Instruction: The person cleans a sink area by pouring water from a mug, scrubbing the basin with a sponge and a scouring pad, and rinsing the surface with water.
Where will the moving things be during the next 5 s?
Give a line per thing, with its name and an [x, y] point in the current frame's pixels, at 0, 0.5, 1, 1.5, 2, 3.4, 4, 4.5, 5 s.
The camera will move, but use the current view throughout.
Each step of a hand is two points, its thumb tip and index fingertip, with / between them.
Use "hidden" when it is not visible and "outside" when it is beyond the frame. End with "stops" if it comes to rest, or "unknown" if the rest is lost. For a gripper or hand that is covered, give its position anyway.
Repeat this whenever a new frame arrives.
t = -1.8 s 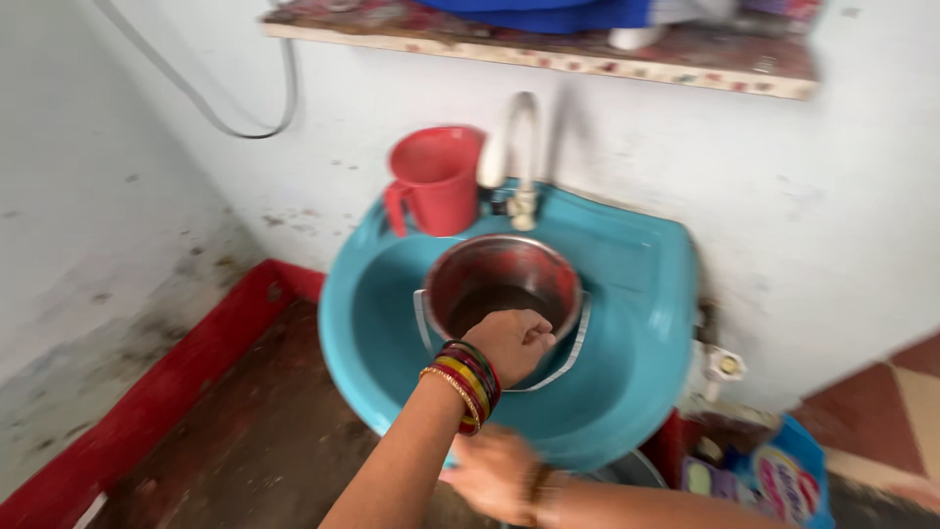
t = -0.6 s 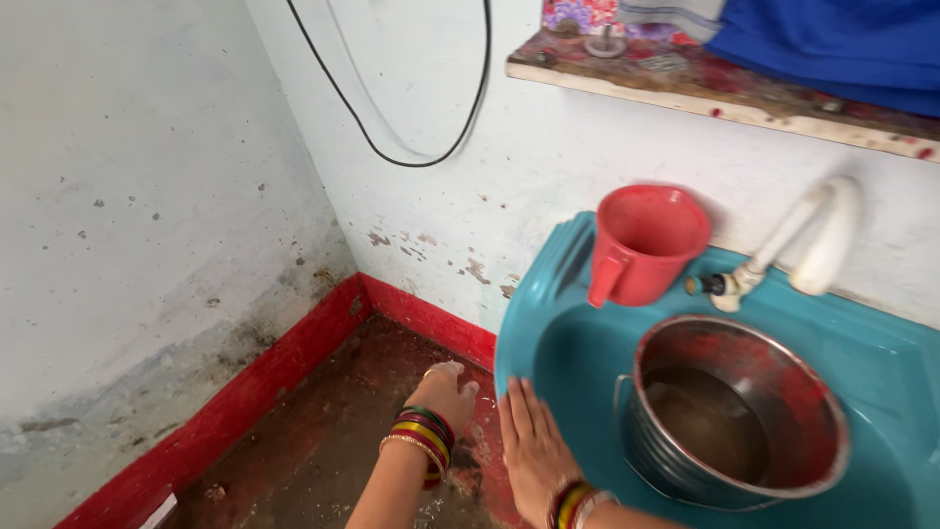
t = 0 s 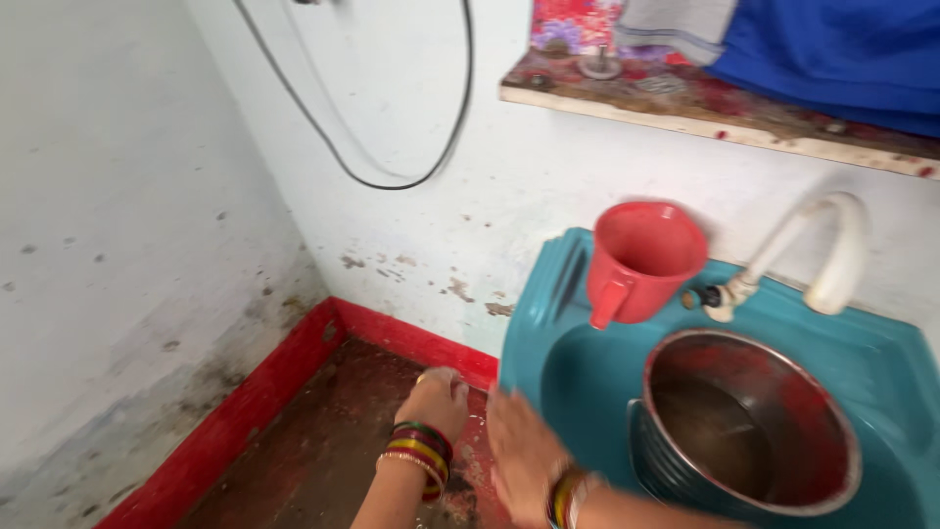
left hand: [465, 381]/[455, 371] [708, 363]/[715, 365] [677, 399]/[670, 405] [759, 329]/[753, 318] [722, 369]/[710, 335] [572, 353]/[575, 348] [544, 371]/[512, 317] [551, 342]/[531, 293] [548, 407]/[536, 348]
right hand: [499, 473]/[498, 412] [723, 379]/[709, 371] [738, 369]/[720, 366] [818, 292]/[811, 277] [769, 387]/[756, 340] [695, 377]/[667, 371] [675, 351]/[652, 355] [626, 277]/[597, 282] [683, 405]/[688, 415]

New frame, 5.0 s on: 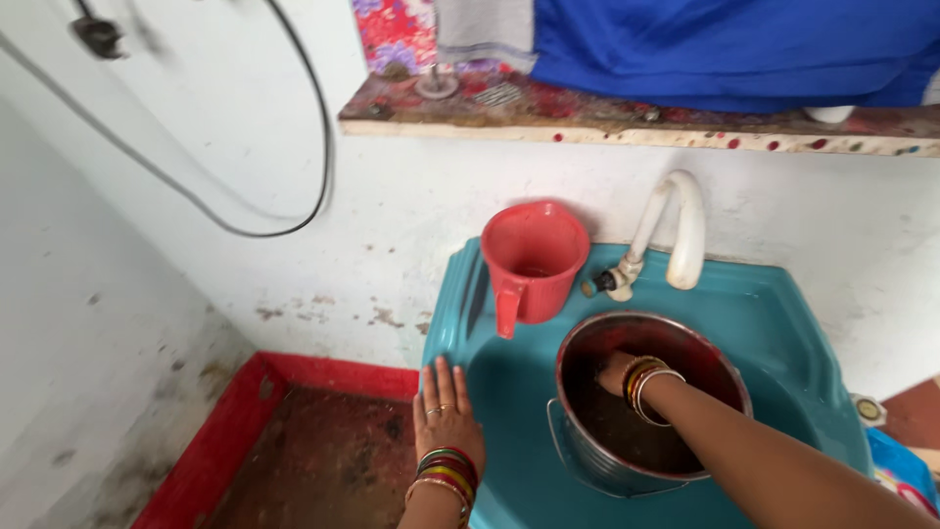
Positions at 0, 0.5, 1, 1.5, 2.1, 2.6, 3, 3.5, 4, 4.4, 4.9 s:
left hand: [476, 421]/[453, 365] outside outside [612, 504]/outside [590, 475]/[571, 502] [578, 478]/[567, 505] [565, 464]/[563, 493] [570, 471]/[562, 508] [558, 469]/[548, 504] [575, 475]/[553, 506] [610, 509]/outside
right hand: [610, 378]/[616, 385] outside [773, 514]/[761, 483] outside outside outside outside outside outside outside/[788, 514] outside/[796, 515]

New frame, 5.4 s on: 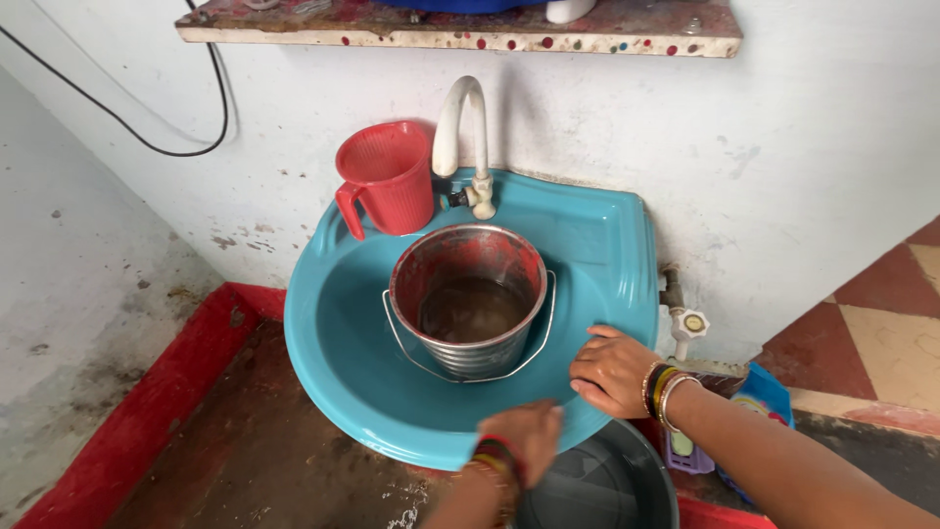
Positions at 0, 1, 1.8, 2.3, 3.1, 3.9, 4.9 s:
left hand: [553, 407]/[548, 416] [446, 413]/[424, 432] [372, 361]/[379, 326] [399, 360]/[411, 319] [374, 284]/[384, 286] [396, 278]/[395, 294] [480, 298]/[489, 309]
right hand: [579, 387]/[581, 381] [579, 386]/[582, 382] [580, 375]/[572, 370] [562, 383]/[559, 371] [383, 351]/[412, 331] [411, 383]/[427, 378] [476, 263]/[466, 269]

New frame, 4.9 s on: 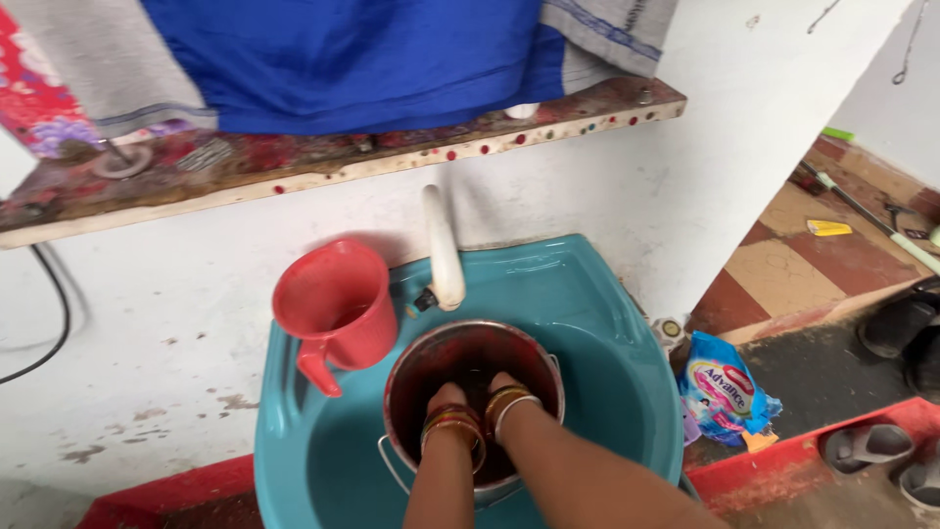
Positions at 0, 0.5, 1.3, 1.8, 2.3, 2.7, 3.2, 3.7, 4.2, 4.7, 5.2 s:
left hand: [462, 391]/[474, 396] [495, 298]/[503, 295] [559, 416]/[521, 356] [552, 417]/[536, 381] [558, 425]/[531, 391] [562, 423]/[533, 392] [569, 373]/[547, 397] [569, 379]/[551, 404] [429, 453]/[391, 438] outside outside/[325, 514]
right hand: [455, 361]/[447, 371] [517, 254]/[505, 265] [581, 376]/[578, 313] [564, 345]/[574, 285] [533, 336]/[492, 304] [506, 349]/[465, 316] [607, 394]/[580, 350] [632, 414]/[613, 404] outside outside/[629, 480] [644, 512]/[620, 471]

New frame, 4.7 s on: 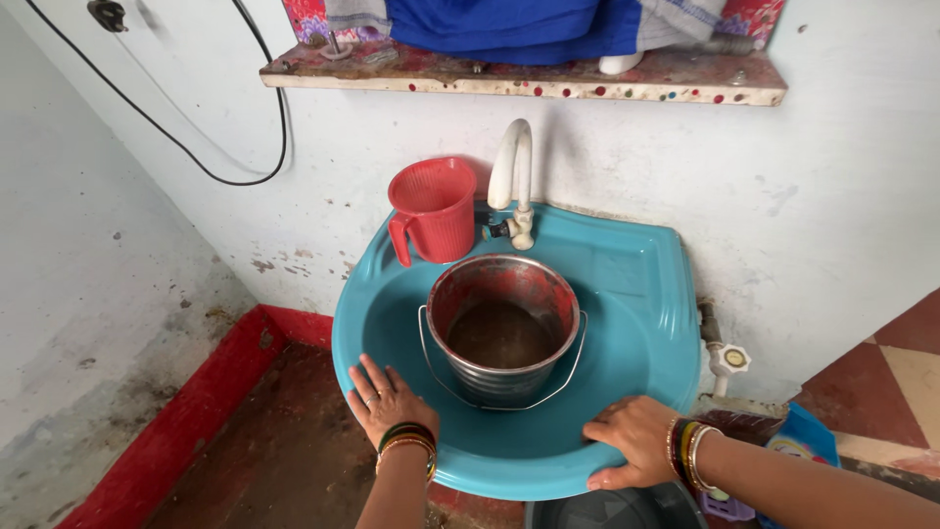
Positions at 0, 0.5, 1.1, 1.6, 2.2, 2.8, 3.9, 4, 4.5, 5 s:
left hand: [411, 401]/[380, 367] [396, 383]/[367, 343] [375, 328]/[360, 280] [378, 330]/[359, 276] [385, 253]/[382, 273] [406, 302]/[370, 283] [525, 432]/[467, 419] [519, 426]/[463, 414] [514, 429]/[467, 416] [526, 429]/[477, 421]
right hand: [595, 489]/[599, 442] [599, 474]/[601, 441] [600, 454]/[596, 446] [473, 424]/[475, 406] [329, 352]/[350, 308] [354, 402]/[367, 352] [590, 461]/[598, 435] [539, 476]/[551, 454] [577, 438]/[579, 426] [591, 410]/[603, 421]

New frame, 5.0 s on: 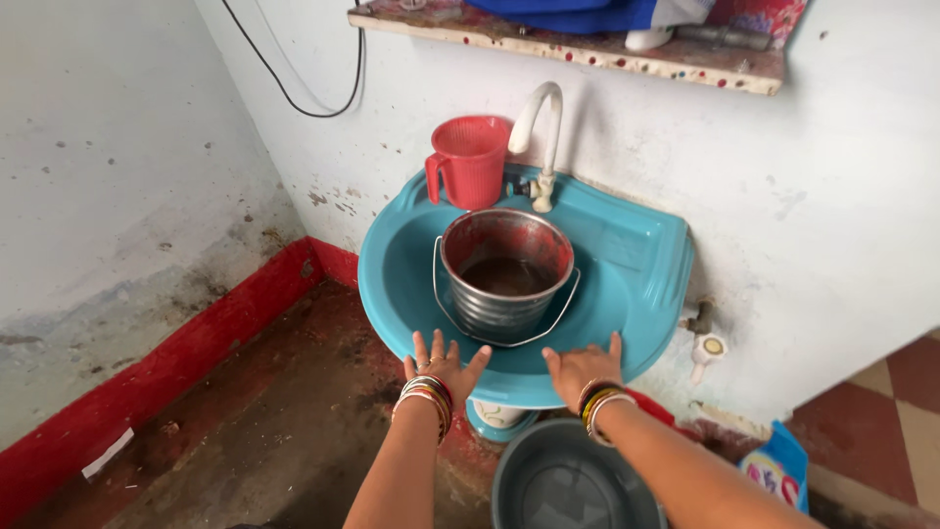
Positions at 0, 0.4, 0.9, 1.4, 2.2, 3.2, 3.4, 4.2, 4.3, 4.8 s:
left hand: [490, 352]/[455, 344] [517, 355]/[500, 366] [525, 356]/[491, 321] [521, 344]/[505, 340] [521, 338]/[518, 338] [520, 325]/[519, 339] [517, 325]/[517, 340] [518, 328]/[519, 344] stops
right hand: [552, 353]/[565, 372] [534, 364]/[555, 382] [544, 355]/[564, 377] [618, 318]/[631, 272] [577, 356]/[587, 367] [618, 343]/[606, 322] [627, 280]/[633, 246] [658, 271]/[681, 261] [648, 297]/[680, 278] [652, 267]/[677, 242]

